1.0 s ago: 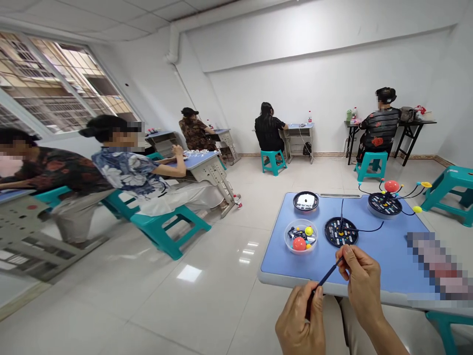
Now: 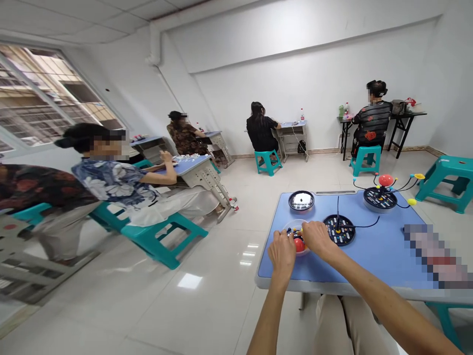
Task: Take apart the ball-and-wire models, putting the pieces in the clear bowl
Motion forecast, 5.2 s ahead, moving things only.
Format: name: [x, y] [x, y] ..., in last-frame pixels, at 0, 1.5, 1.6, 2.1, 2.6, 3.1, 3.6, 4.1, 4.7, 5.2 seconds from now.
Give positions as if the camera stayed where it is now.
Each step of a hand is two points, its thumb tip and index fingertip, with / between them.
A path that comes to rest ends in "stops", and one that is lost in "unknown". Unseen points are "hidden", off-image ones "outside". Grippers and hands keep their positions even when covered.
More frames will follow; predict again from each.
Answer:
straight black rod: [338, 220] [338, 219] [337, 218] [329, 229] [290, 237] [292, 238] [311, 254] [286, 231] hidden hidden
curved black wire: [338, 204] hidden hidden hidden hidden [316, 222] [330, 221] [302, 223] hidden hidden
curved black wire: [372, 224] [372, 224] [372, 224] [372, 224] [372, 224] [372, 224] [372, 224] [372, 224] [372, 224] [380, 217]
left hand: [289, 234]/[286, 233] [338, 229]/[337, 230] [338, 230]/[336, 228] [330, 238]/[328, 226] [297, 239]/[299, 235] [293, 241]/[291, 238] [304, 264]/[310, 259] [281, 235]/[284, 233] [318, 238]/[323, 237] [334, 232]/[337, 233]

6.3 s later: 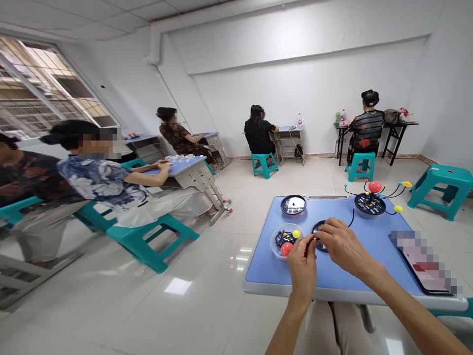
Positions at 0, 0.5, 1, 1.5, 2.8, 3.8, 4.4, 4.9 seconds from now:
straight black rod: [318, 238] [300, 264] [275, 283] [253, 261] hidden hidden hidden hidden
curved black wire: [352, 219] [318, 237] [266, 247] [265, 238] hidden hidden hidden hidden
short black center peg: hidden hidden hidden hidden [329, 230] [330, 226] [333, 218] [320, 224]
left hand: [314, 239]/[318, 237] [297, 265]/[298, 259] [289, 286]/[292, 281] [261, 257]/[265, 256] [327, 236]/[328, 236] [327, 236]/[328, 235] [327, 234]/[329, 235] [326, 241]/[328, 235]
right hand: [324, 236]/[316, 243] [320, 241]/[318, 252] [300, 236]/[299, 252] [299, 233]/[302, 244] [332, 229]/[330, 234] [335, 224]/[331, 227] [337, 218]/[331, 220] [324, 223]/[318, 224]

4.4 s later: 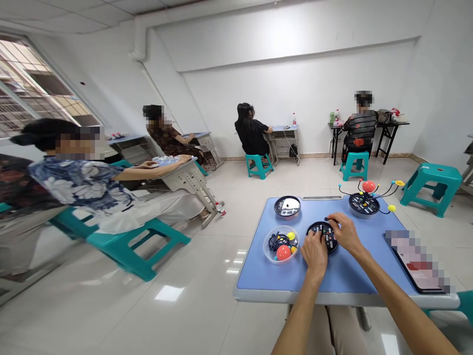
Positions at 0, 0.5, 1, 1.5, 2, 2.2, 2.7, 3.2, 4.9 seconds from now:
short black center peg: [327, 219] [314, 226] [286, 234] hidden hidden hidden hidden hidden hidden
left hand: [321, 235]/[323, 236] [320, 243]/[322, 237] [275, 263]/[278, 258] [309, 253]/[312, 246] [318, 246]/[319, 239] [317, 245]/[315, 235] [319, 241]/[321, 242] stops
right hand: [331, 219]/[325, 221] [317, 224]/[311, 226] [290, 236]/[289, 239] [333, 221]/[330, 221] [323, 235]/[325, 239] [322, 232]/[324, 239] [324, 235]/[326, 241] [324, 233]/[326, 242] [286, 232]/[290, 236]

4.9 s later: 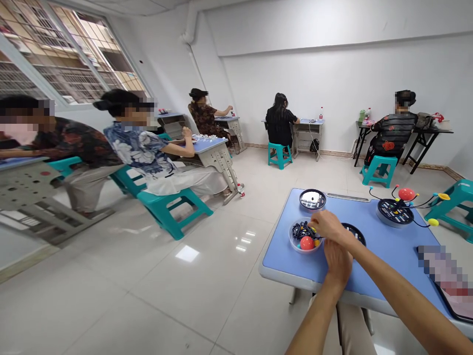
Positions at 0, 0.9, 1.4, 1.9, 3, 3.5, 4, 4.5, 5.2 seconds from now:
black round printed lid: [350, 240] [353, 235] [331, 225] [339, 226] [325, 226] [308, 234] [306, 236] [306, 233] [337, 219]
clear bowl of model pieces: [305, 236] [307, 235] [307, 236] [310, 235] [310, 239] [308, 242] [306, 244] [306, 241] [336, 226]
left hand: [346, 240]/[346, 236] [313, 239]/[312, 234] [314, 239]/[321, 240] [317, 240]/[322, 246] [297, 218]/[299, 224] [293, 232]/[294, 231] [291, 234]/[291, 231] [289, 233]/[290, 230] [325, 218]/[321, 212]
right hand: [313, 223]/[315, 227] [372, 233]/[370, 239] [351, 226]/[347, 232] [359, 226]/[355, 232] [346, 225]/[342, 231] [328, 227]/[324, 232] [324, 230]/[320, 229] [324, 229]/[319, 228] [354, 217]/[351, 219]

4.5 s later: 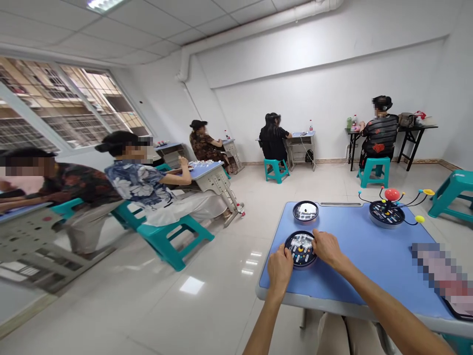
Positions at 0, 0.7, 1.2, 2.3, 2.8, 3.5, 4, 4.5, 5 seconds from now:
black round printed lid: [301, 248] [330, 228] [334, 211] stops
clear bowl of model pieces: [301, 255] [330, 236] [333, 218] stops
ball-and-wire solar system model: [387, 212] [387, 212] [387, 212] [383, 211] [374, 232] [338, 259] [338, 257] [337, 256] [338, 247]
empty clear bowl: [386, 221] [386, 221] [386, 221] [384, 220] [375, 241] [339, 270] [338, 269] [339, 268] [340, 261]
left hand: [284, 249]/[285, 246] [318, 229]/[314, 223] [329, 222]/[328, 213] [373, 210]/[367, 204] [364, 234]/[362, 227] [347, 281]/[314, 245] [346, 278]/[316, 242] [344, 274]/[317, 241] [342, 274]/[318, 243]
right hand: [317, 240]/[314, 240] [347, 224]/[345, 226] [347, 210]/[347, 211] [400, 212]/[399, 218] [391, 233]/[392, 240] [351, 255]/[358, 265] [356, 255]/[357, 267] unknown

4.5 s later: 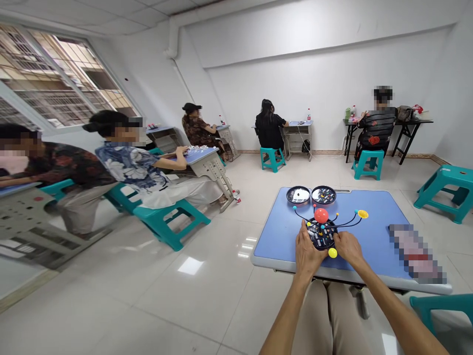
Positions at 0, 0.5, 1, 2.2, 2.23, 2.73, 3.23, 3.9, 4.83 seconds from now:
red half ball: hidden [342, 194] [342, 194] [336, 208] [335, 209] [339, 228] [341, 244] hidden hidden
left hand: [326, 247]/[304, 220] [325, 247]/[305, 222] [329, 245]/[307, 219] [325, 240]/[308, 220] [325, 240]/[308, 220] [329, 244]/[305, 220] [330, 240]/[310, 218] [323, 237]/[317, 223] [325, 238]/[308, 218]

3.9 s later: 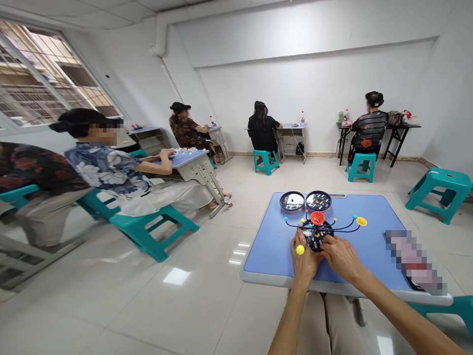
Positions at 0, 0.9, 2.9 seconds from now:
ball-and-wire solar system model: [317, 235] [318, 235] [270, 250]
left hand: [320, 247]/[314, 232] [322, 248]/[304, 226] unknown
right hand: [326, 249]/[323, 254] [327, 244]/[324, 250] [281, 263]/[282, 266]

